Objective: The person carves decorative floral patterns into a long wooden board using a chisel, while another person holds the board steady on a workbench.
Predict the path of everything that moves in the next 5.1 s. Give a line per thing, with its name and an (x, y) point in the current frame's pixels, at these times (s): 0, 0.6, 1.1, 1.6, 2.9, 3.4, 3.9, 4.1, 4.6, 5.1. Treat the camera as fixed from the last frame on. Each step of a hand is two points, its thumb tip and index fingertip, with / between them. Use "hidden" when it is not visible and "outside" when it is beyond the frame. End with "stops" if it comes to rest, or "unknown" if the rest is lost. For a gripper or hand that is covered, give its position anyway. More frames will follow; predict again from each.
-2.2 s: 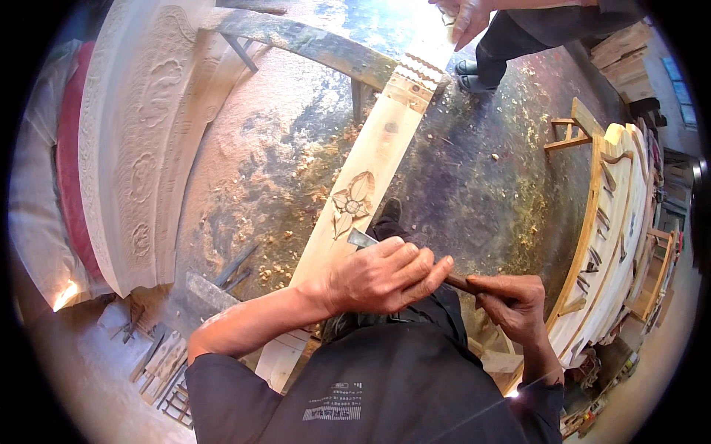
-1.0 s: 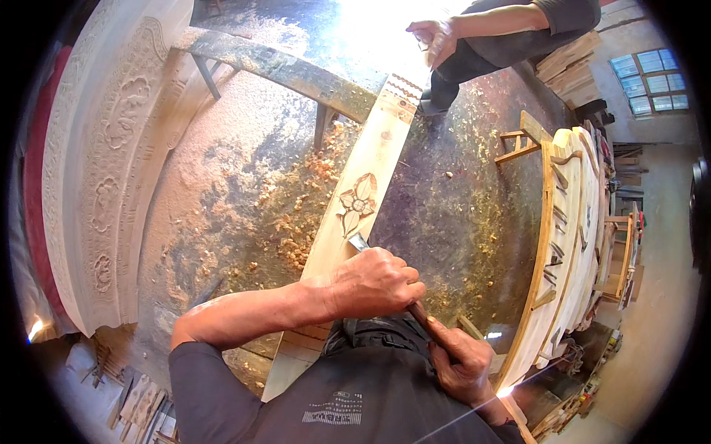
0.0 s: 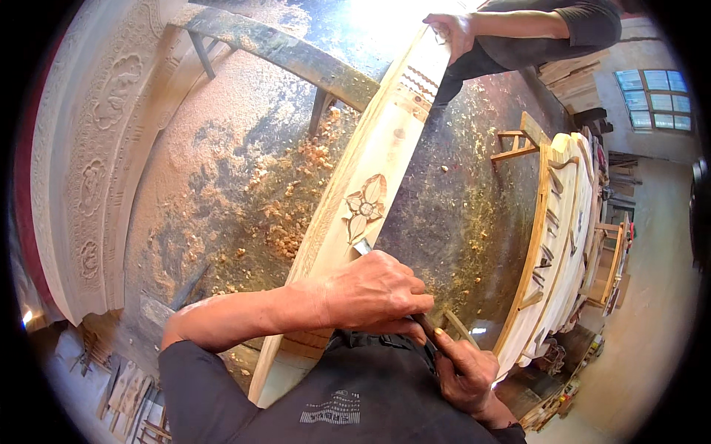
left hand: (419, 340)/(403, 308) (420, 336)/(407, 308) (417, 334)/(404, 307) (414, 318)/(408, 306) (427, 329)/(410, 305) (420, 325)/(408, 305) (422, 321)/(411, 301) (424, 321)/(416, 298) (429, 322)/(412, 300) (421, 309)/(429, 298)
right hand: (438, 351)/(436, 331) (441, 347)/(438, 328) (441, 351)/(436, 328) (441, 349)/(437, 328) (453, 361)/(470, 334) (441, 341)/(442, 320) (446, 335)/(445, 313) (453, 333)/(451, 314) (447, 327)/(446, 310) (451, 335)/(449, 321)

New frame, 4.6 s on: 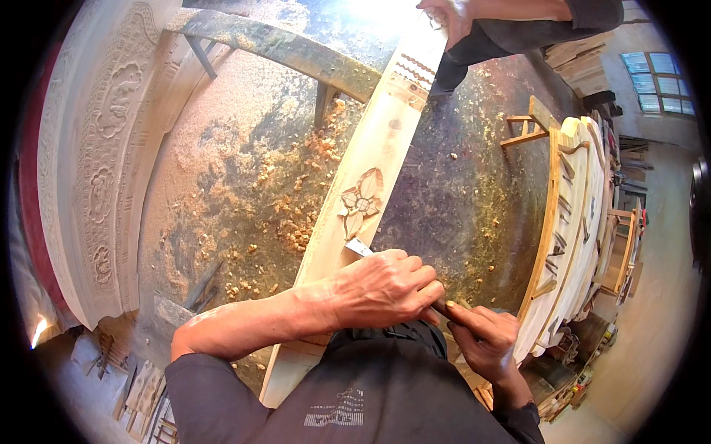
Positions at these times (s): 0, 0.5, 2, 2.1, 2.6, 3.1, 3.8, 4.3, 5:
wooden-handled chisel: (422, 295) (425, 299) (425, 295) (425, 296) (420, 311) (426, 296) (433, 289) (431, 280) (429, 295)
left hand: (432, 318)/(414, 295) (423, 304)/(430, 294) (421, 300)/(419, 293) (419, 300)/(417, 293) (417, 310)/(423, 301) (417, 299)/(428, 287) (423, 297)/(437, 281) (426, 297)/(446, 278) (421, 301)/(439, 282)
right hand: (452, 322)/(449, 305) (456, 330)/(452, 318) (454, 324)/(450, 309) (452, 324)/(448, 310) (447, 335)/(442, 324) (450, 327)/(449, 313) (459, 317)/(458, 301) (462, 310)/(460, 299) (455, 326)/(454, 309)

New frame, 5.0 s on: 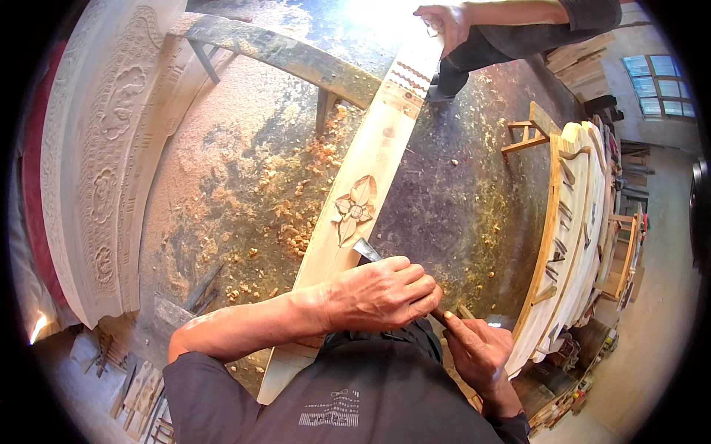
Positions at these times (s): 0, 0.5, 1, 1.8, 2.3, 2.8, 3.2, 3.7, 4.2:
wooden-handled chisel: (422, 301) (423, 301) (416, 304) (412, 314) (411, 313) (407, 307) (414, 309) (417, 308) (414, 303)
left hand: (414, 306)/(432, 288) (413, 305)/(430, 288) (415, 313)/(427, 300) (408, 317)/(407, 310) (411, 316)/(406, 310) (409, 314)/(406, 309) (410, 315)/(411, 308) stops
right hand: (448, 332)/(446, 315) (448, 331)/(447, 313) (445, 335)/(440, 323) (439, 350)/(433, 331) (437, 349)/(430, 330) (432, 340)/(426, 325) (436, 341)/(434, 325) (444, 342)/(440, 322) (435, 333)/(430, 319)

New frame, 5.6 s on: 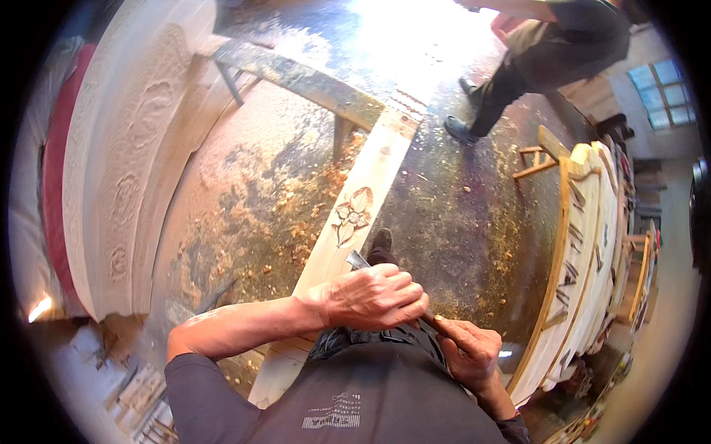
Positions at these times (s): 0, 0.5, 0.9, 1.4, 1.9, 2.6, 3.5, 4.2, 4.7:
wooden-handled chisel: (416, 311) (428, 292) (429, 291) (430, 288) (431, 282) (436, 277) (433, 275) (431, 268) (432, 275)
left hand: (411, 311)/(420, 298) (429, 297)/(438, 282) (433, 298)/(434, 285) (435, 297)/(436, 283) (437, 288)/(436, 277) (435, 287)/(451, 267) (436, 286)/(445, 270) (432, 277)/(441, 261) (431, 284)/(450, 261)
right hand: (441, 334)/(439, 316) (462, 311)/(453, 298) (459, 313)/(452, 297) (464, 307)/(455, 294) (466, 298)/(455, 287) (473, 296)/(463, 280) (470, 296)/(461, 280) (465, 287)/(455, 270) (467, 290)/(461, 276)

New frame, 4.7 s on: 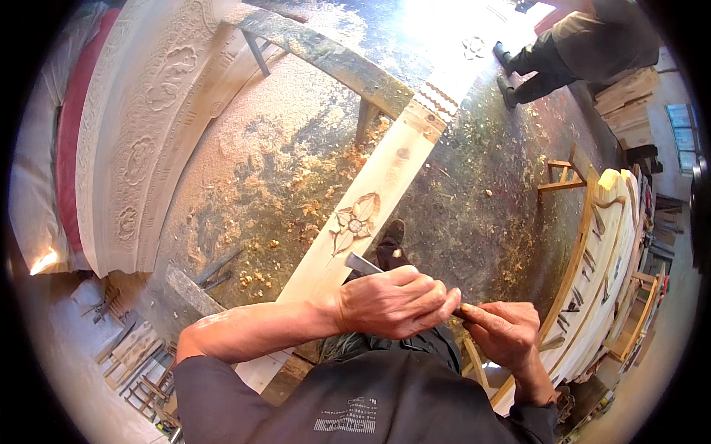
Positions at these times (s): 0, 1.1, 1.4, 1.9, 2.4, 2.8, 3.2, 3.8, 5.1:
wooden-handled chisel: (432, 297) (429, 301) (421, 304) (400, 324) (388, 332) (387, 328) (399, 335) (405, 325) (411, 323)
left hand: (429, 307)/(454, 288) (441, 336)/(445, 299) (437, 343)/(429, 309) (423, 356)/(402, 329) (415, 352)/(395, 327) (411, 358)/(390, 329) (411, 362)/(398, 331) (415, 347)/(403, 325) (420, 351)/(407, 321)
right hand: (467, 319)/(463, 306) (463, 332)/(458, 310) (448, 336)/(444, 313) (415, 368)/(413, 336) (396, 374)/(395, 344) (393, 373)/(393, 341) (406, 370)/(412, 338) (414, 370)/(417, 334) (439, 367)/(438, 350)

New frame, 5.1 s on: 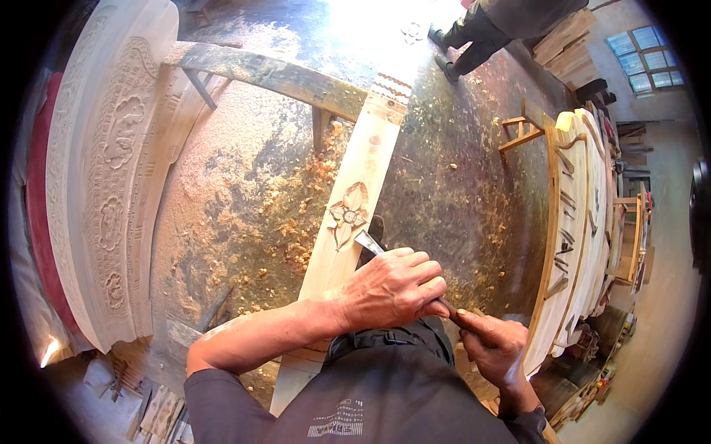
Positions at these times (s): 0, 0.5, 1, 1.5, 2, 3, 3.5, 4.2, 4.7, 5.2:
wooden-handled chisel: (427, 295) (430, 282) (436, 261) (431, 268) (423, 281) (446, 261) (443, 259) (444, 255) (439, 257) (439, 262)
left hand: (444, 317)/(423, 293) (437, 301)/(436, 280) (429, 280)/(451, 250) (422, 279)/(450, 254) (419, 293)/(442, 272) (451, 278)/(463, 249) (455, 285)/(445, 255) (461, 278)/(442, 252) (460, 281)/(432, 256) (455, 289)/(437, 260)
right hand: (466, 329)/(460, 312) (471, 312)/(465, 293) (477, 279)/(469, 264) (474, 281)/(468, 264) (452, 301)/(440, 281) (482, 289)/(477, 271) (480, 286)/(475, 266) (481, 278)/(476, 260) (473, 282)/(469, 262) (472, 293)/(467, 273)

